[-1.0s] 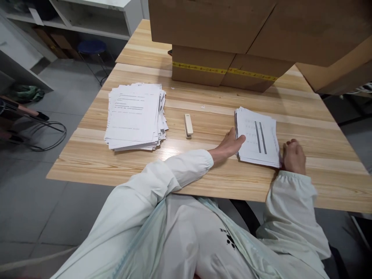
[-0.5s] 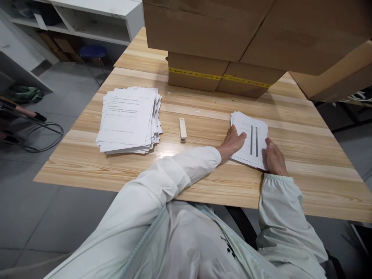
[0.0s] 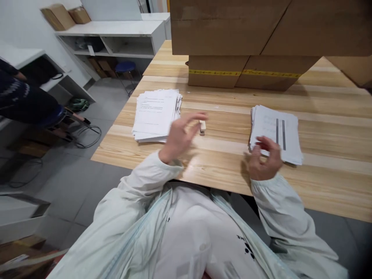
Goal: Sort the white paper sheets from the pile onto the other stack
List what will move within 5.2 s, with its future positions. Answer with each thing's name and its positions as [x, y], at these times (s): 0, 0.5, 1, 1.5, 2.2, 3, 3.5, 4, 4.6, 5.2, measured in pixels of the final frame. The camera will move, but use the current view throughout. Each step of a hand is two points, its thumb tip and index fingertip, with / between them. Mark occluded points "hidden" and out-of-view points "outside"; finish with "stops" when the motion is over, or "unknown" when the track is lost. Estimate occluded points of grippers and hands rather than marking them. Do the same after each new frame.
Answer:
printed white paper sheets: [155, 112] [157, 114] [158, 110] [157, 113] [154, 113] [201, 133] [207, 126] [206, 127] [200, 130] [204, 119]
left hand: [202, 125]/[207, 120] [161, 136]/[159, 122] [156, 124]/[158, 126] [144, 121]/[149, 111] [156, 131]/[162, 127] [179, 119]/[186, 123] [180, 118]/[186, 122] [184, 131]/[194, 131] [191, 132]/[189, 132] [194, 128]/[191, 119]
right hand: [254, 149]/[261, 137] [172, 126]/[173, 121] [169, 129]/[172, 124] [166, 123]/[169, 128] [162, 101]/[166, 116] [213, 130]/[215, 128] [223, 125]/[223, 131] [221, 128]/[216, 126] [206, 134]/[212, 135] [226, 129]/[222, 139]

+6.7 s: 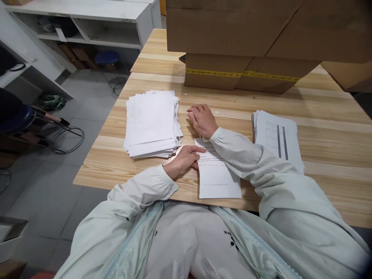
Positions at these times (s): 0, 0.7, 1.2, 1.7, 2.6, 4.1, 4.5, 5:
printed white paper sheets: [217, 172] [209, 171] [311, 131] [272, 145] stops
blank-faced white paper sheets: [151, 118] [151, 118] [151, 118] [151, 118] [150, 119] [144, 120] [150, 116] [189, 156]
left hand: [200, 159]/[207, 153] [190, 169]/[198, 163] [182, 153]/[184, 140] [158, 138]/[158, 133] [146, 131]/[146, 136] [146, 131]/[141, 134] [141, 124]/[152, 135] [159, 150]/[175, 139]
right hand: [190, 114]/[187, 113] [245, 137]/[233, 134] [324, 141]/[320, 150] unknown

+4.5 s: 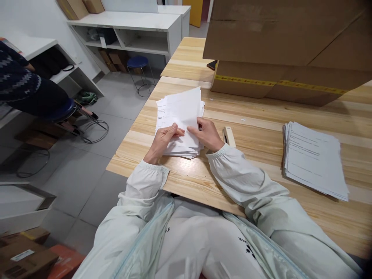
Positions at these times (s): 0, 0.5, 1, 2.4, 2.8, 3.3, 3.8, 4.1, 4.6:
blank-faced white paper sheets: [183, 116] [220, 159] [247, 181] [250, 179] [247, 177] [242, 187] [248, 173] outside [317, 158]
left hand: [176, 123]/[181, 135] [197, 149]/[207, 140] [225, 167]/[221, 159] [229, 170]/[235, 164] [227, 167]/[232, 160] [229, 168]/[233, 161] [222, 182]/[238, 181] [215, 162]/[220, 153] [188, 144]/[191, 140]
right hand: [186, 125]/[192, 130] [229, 167]/[233, 156] [258, 175]/[251, 166] [263, 166]/[265, 178] [265, 122]/[254, 123] [217, 119]/[215, 115] [268, 186]/[258, 186] outside [349, 167]/[355, 162]

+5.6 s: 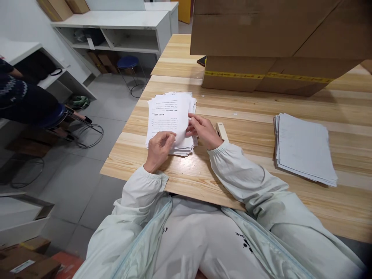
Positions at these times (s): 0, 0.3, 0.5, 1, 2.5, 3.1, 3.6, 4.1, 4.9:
white paper sheets with bold print: [169, 120] [164, 112] [164, 111] [170, 117] [201, 146] [237, 156] [231, 159] [242, 181] [242, 171]
left hand: [173, 134]/[174, 139] [179, 123]/[172, 126] [181, 126]/[172, 125] [172, 127]/[166, 129] [185, 136]/[194, 132] [212, 160]/[219, 161] [212, 158]/[210, 154] [229, 171]/[229, 153] [225, 164]/[230, 157]
right hand: [187, 119]/[184, 116] [178, 126]/[174, 121] [177, 128]/[173, 121] [184, 119]/[186, 108] unknown

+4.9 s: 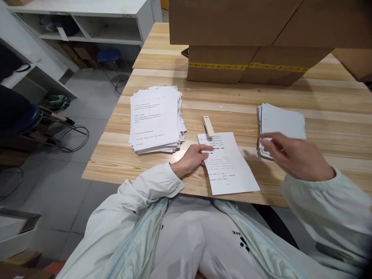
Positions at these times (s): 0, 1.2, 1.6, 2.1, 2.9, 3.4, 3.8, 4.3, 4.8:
white paper sheets with bold print: [227, 163] [222, 169] [249, 153] [279, 136] stops
white paper sheets with text lines: [155, 117] [155, 117] [155, 117] [155, 117] [150, 112] [147, 111] [154, 116] [154, 118] [158, 123]
left hand: [211, 157]/[215, 150] [202, 171]/[211, 166] [165, 139]/[170, 136] [167, 142]/[165, 133] [157, 112]/[158, 125] [160, 115]/[156, 124] [156, 124]/[153, 118] [152, 125]/[156, 118] unknown
right hand: [259, 141]/[256, 139] [240, 173]/[233, 172] unknown

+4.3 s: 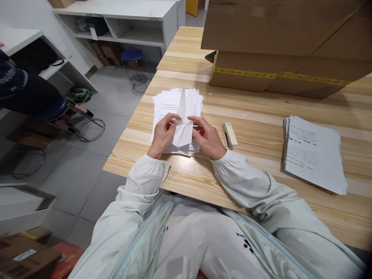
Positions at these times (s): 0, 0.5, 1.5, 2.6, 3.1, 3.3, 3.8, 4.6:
white paper sheets with text lines: [180, 120] [184, 126] [193, 138] [220, 148] [293, 172] [271, 169] [270, 173] [313, 169]
right hand: [189, 130]/[186, 119] [196, 129]/[189, 127] [221, 133]/[205, 147] [293, 156]/[281, 175] [282, 179]/[299, 152] [253, 169]/[258, 166] [258, 170]/[266, 170] [337, 170]/[299, 172]

